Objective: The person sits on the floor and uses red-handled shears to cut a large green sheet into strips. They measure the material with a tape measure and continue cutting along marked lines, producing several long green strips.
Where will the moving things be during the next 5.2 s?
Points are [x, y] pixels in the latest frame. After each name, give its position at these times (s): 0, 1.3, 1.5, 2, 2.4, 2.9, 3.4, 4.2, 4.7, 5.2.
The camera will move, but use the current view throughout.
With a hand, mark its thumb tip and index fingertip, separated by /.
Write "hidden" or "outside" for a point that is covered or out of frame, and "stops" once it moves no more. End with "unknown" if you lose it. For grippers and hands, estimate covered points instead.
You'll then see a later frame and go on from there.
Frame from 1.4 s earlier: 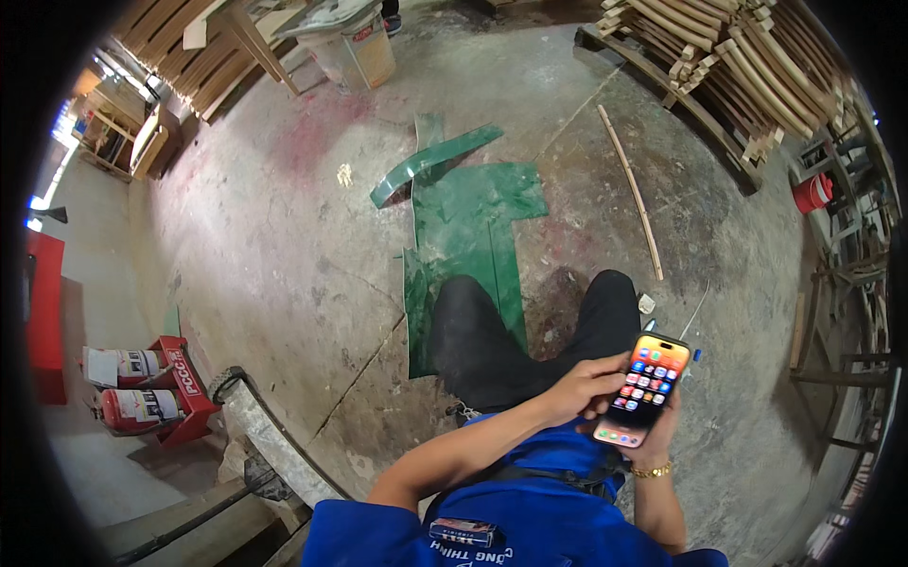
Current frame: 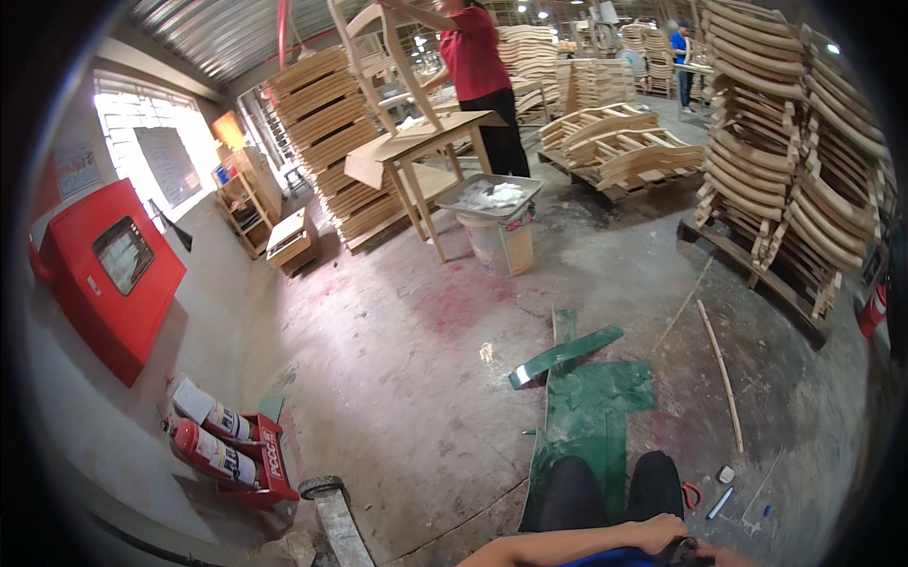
large green sheet with white underside: [589, 422] [589, 422] [589, 422] [593, 449] [623, 475] [625, 476] [595, 475] [630, 481] [610, 484] [612, 475]
red-handled shears: [690, 495] [690, 495] [690, 495] [690, 495] [690, 495] [678, 482] [678, 502] [639, 512] [633, 513] [631, 515]
left hand: [668, 546]/[672, 541] [569, 551]/[587, 531] [575, 554]/[592, 533] [563, 538]/[572, 524] outside/[598, 562] [582, 565]/[580, 560] [541, 501]/[535, 500] outside [620, 561]/[622, 555] [628, 533]/[611, 533]
right hand: outside/[681, 561] [668, 537]/[664, 531] [620, 551]/[625, 535] [617, 539]/[620, 539] [649, 564]/[659, 561] [680, 504]/[686, 478] [667, 514]/[677, 500] [624, 518]/[622, 530] [625, 517]/[621, 530] [618, 525]/[622, 530]

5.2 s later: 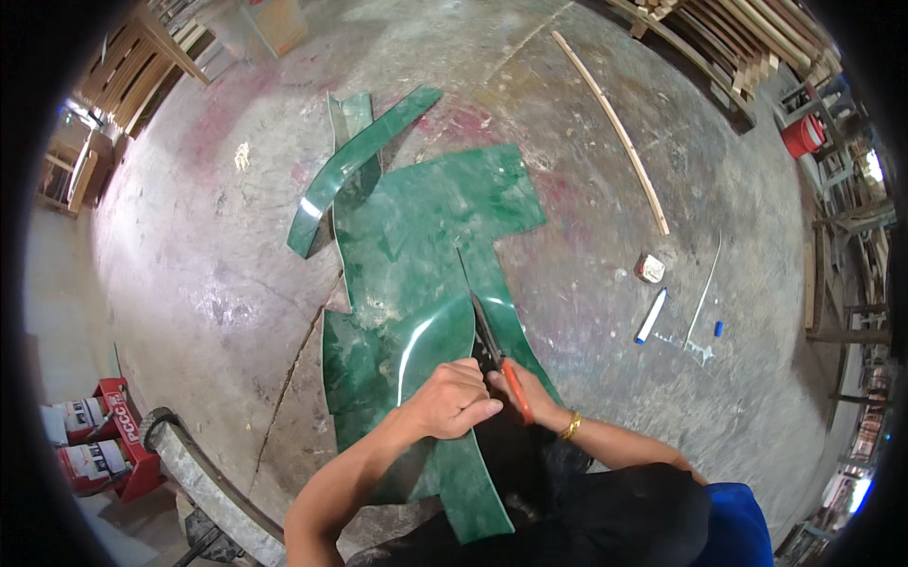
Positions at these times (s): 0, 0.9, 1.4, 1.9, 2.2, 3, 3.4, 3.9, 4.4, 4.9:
large green sheet with white underside: [411, 298] [413, 317] stops
red-handled shears: [501, 360] [506, 343] [508, 329] [510, 326] [510, 327] [510, 319] [509, 318] [512, 310] stops
left hand: [501, 407]/[470, 408] [552, 407]/[509, 416] [571, 409]/[525, 421] [583, 401]/[533, 418] [585, 400]/[538, 418] [585, 415]/[542, 430] [588, 413]/[546, 431] [590, 414]/[547, 431] [591, 416]/[546, 435] [591, 429]/[540, 445]
right hand: [490, 372]/[501, 376] [503, 355]/[506, 368] [503, 368]/[507, 328] [510, 361]/[514, 345] [510, 358]/[513, 352] [512, 330]/[509, 345] [511, 327]/[510, 338] [509, 314]/[498, 335] [504, 331]/[500, 339] [505, 315]/[500, 335]

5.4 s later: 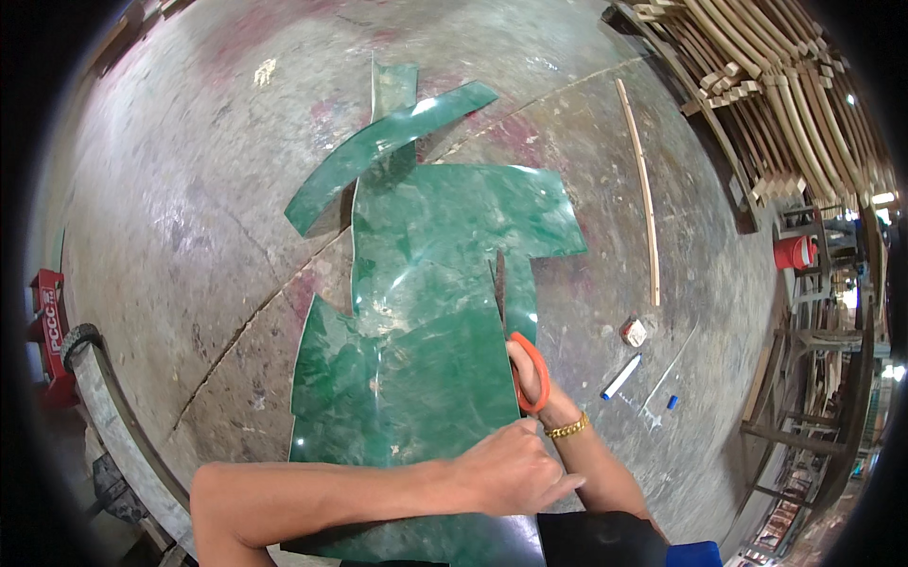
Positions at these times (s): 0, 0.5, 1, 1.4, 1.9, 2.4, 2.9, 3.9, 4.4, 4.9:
large green sheet with white underside: [421, 326] [397, 296] [394, 291] [393, 282] [415, 268] [434, 264] [485, 366] [452, 336] [468, 334] [466, 335]
red-handled shears: [508, 336] [558, 420] [610, 465] [677, 438] [534, 403] [561, 412] [541, 516] [531, 498] [509, 491] [497, 468]
left hand: [574, 482]/[520, 483] [455, 452]/[448, 441] [490, 446]/[518, 432] [543, 391]/[561, 378] [360, 461]/[382, 441] [371, 462]/[380, 421] [336, 331]/[327, 312] [453, 429]/[455, 379] [465, 424]/[459, 382] [473, 442]/[465, 407]
right hand: [498, 342]/[485, 360] [567, 431]/[541, 432] [620, 479]/[588, 459] [684, 466]/[649, 430] [516, 424]/[529, 411] [561, 416]/[570, 402] [551, 514]/[564, 505] [524, 511]/[526, 515] [499, 504]/[503, 500] [487, 481]/[493, 461]

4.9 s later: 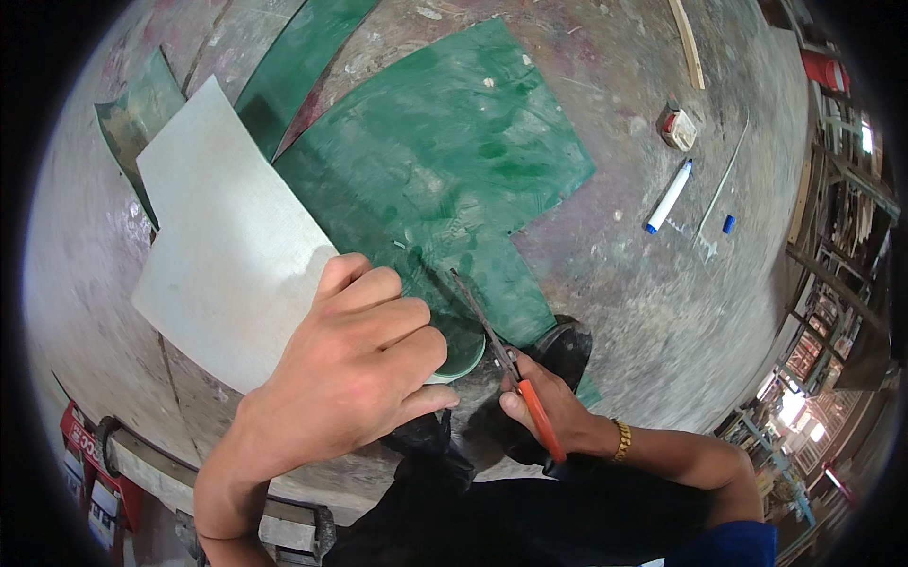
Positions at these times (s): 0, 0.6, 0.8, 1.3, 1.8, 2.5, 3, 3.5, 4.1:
large green sheet with white underside: [369, 220] [359, 219] [358, 217] [355, 231] [358, 237] [346, 243] [341, 244] [343, 250] [331, 257]
left hand: [444, 409]/[401, 374] [434, 394]/[398, 355] [431, 397]/[397, 357] [437, 413]/[399, 386] [430, 412]/[393, 387] [423, 411]/[380, 386] [417, 412]/[367, 391] [404, 429]/[364, 412] [396, 427]/[349, 407]
right hand: [499, 401]/[506, 355] [503, 398]/[503, 363] [503, 398]/[506, 367] [511, 396]/[497, 385] [512, 395]/[489, 386] [511, 394]/[503, 391] [512, 398]/[500, 377] [515, 383]/[500, 378] [514, 382]/[497, 381]

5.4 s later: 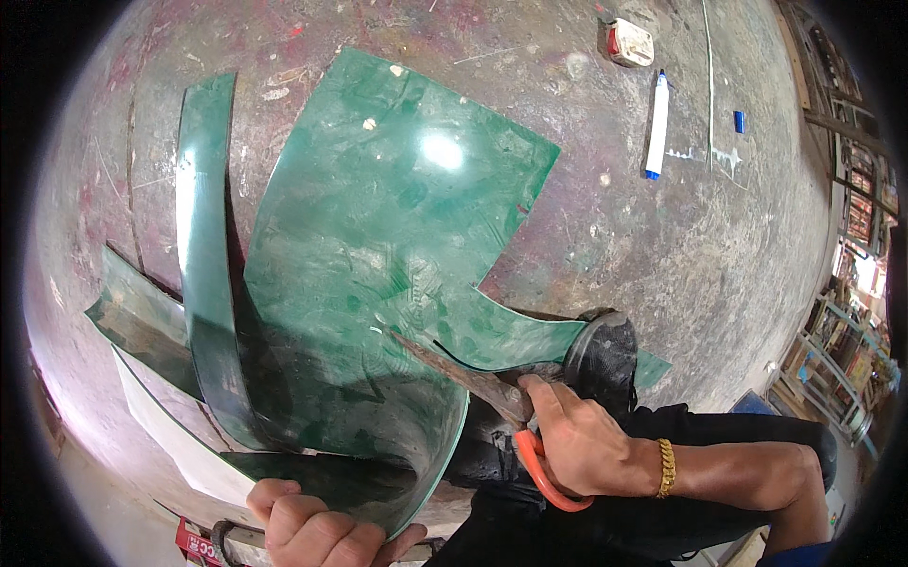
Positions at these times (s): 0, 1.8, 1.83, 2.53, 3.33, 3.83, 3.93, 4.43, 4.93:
large green sheet with white underside: [362, 326] [348, 339] [349, 336] [335, 386] [219, 252] [166, 240] stops
red-handled shears: [508, 405] [492, 407] [492, 407] [647, 411] [707, 316] stops
small tape measure: [627, 43] [627, 43] [627, 43] [627, 43] [627, 43] [628, 46] [620, 31] [557, 374] [549, 356]
left hand: [417, 526]/[374, 537] [387, 563]/outside [385, 563]/outside [428, 519]/[394, 524] [247, 357]/[248, 315] [329, 331]/[286, 299] [362, 322]/[322, 289] [517, 386]/[509, 349] [516, 428]/[516, 418]
right hand: [524, 440]/[534, 376] [508, 444]/[514, 374] [508, 444]/[513, 374] [652, 481]/[636, 400] [681, 288]/[677, 238] [637, 70]/[632, 14] [618, 46]/[619, 1] [560, 417]/[522, 387] [567, 381]/[564, 362]

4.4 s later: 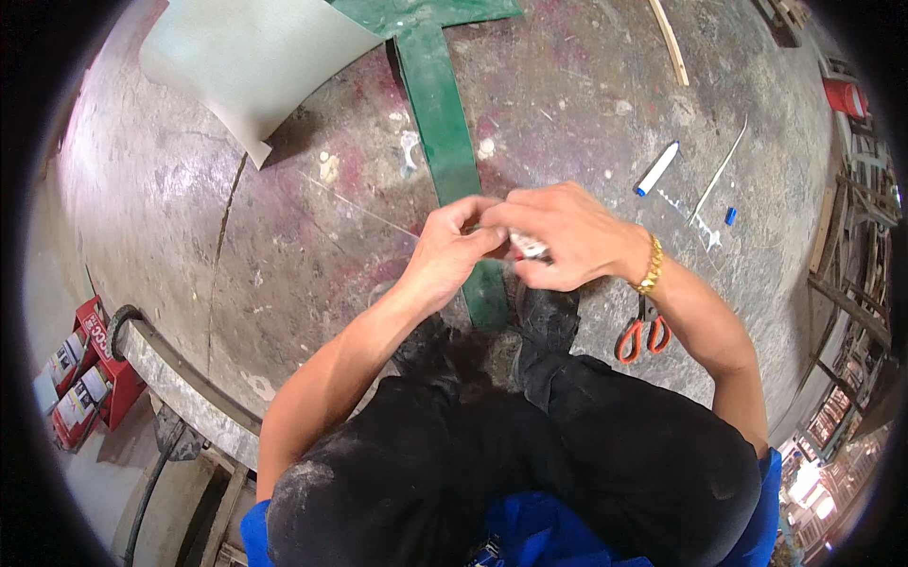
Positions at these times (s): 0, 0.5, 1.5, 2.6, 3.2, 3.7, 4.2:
small tape measure: [528, 247] [516, 280] [448, 263] [422, 7] outside [596, 131] [703, 165]
left hand: [504, 225]/[508, 209] [459, 329]/[464, 318] [461, 341]/[472, 325] [470, 349]/[477, 337] [414, 206]/[426, 177] [388, 168]/[386, 155] [396, 39]/[396, 40]
right hand: [521, 259]/[509, 221] [523, 293]/[527, 279] [454, 272]/[456, 267] [417, 23]/[421, 18] [425, 24]/[426, 18] [590, 159]/[573, 144] [683, 262]/[698, 239]

